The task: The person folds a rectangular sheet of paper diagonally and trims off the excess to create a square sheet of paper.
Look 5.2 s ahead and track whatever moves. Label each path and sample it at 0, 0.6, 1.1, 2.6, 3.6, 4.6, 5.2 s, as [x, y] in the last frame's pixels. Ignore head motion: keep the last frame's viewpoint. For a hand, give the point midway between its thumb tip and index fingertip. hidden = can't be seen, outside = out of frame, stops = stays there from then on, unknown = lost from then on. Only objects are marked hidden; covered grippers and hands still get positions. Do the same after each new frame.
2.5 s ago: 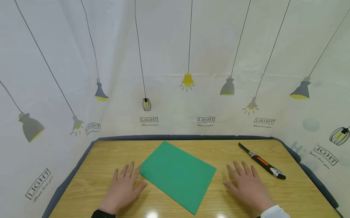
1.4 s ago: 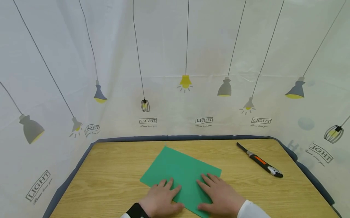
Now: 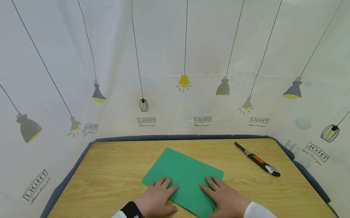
green sheet of paper: [184, 180] [183, 178] [178, 175] [172, 174] stops
left hand: [180, 192] [176, 186] [172, 188] [162, 178] [177, 178] stops
right hand: [201, 195] [200, 187] [210, 178] [208, 178] [205, 177] stops

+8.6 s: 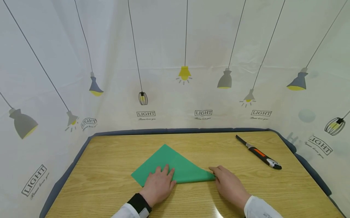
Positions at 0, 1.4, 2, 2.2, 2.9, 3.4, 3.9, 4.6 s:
right hand: [210, 170] [203, 175] [183, 179] [182, 181] [181, 183] [180, 184] [175, 187] [177, 188]

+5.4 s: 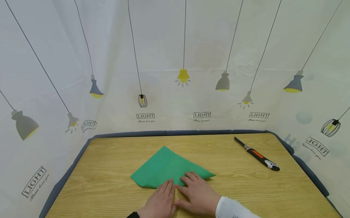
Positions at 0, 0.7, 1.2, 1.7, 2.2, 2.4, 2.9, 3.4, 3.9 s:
left hand: [177, 190] [179, 190] [178, 192] [179, 193] [183, 194] stops
right hand: [176, 190] [176, 189] [177, 189] [180, 188] [181, 188] [181, 188] [185, 187] [192, 187] [199, 186]

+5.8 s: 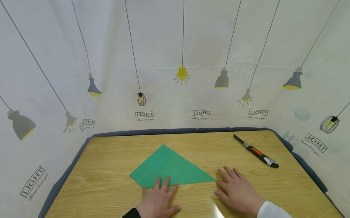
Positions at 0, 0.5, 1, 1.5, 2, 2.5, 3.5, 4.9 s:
green sheet of paper: [170, 169] [171, 168] [180, 168] [189, 174] [190, 174] [189, 175] [190, 176] [188, 165]
left hand: [180, 191] [179, 189] [180, 181] [182, 183] [172, 169] [161, 159] [162, 163] [166, 156]
right hand: [213, 183] [214, 180] [211, 172] [201, 170] [200, 172] [200, 173] [200, 174] [202, 155]

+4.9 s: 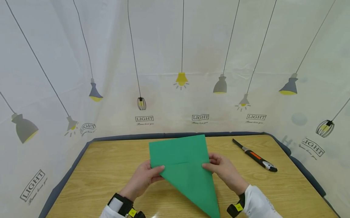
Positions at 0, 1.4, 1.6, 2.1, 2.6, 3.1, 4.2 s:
green sheet of paper: [187, 168] [192, 176] [192, 177] [196, 176] [197, 182] [195, 184] [192, 184]
left hand: [166, 160] [165, 169] [165, 168] [165, 165] [163, 165] [163, 167] [167, 163]
right hand: [201, 158] [204, 161] [207, 162] [210, 159] [210, 155] [207, 158] [206, 159]

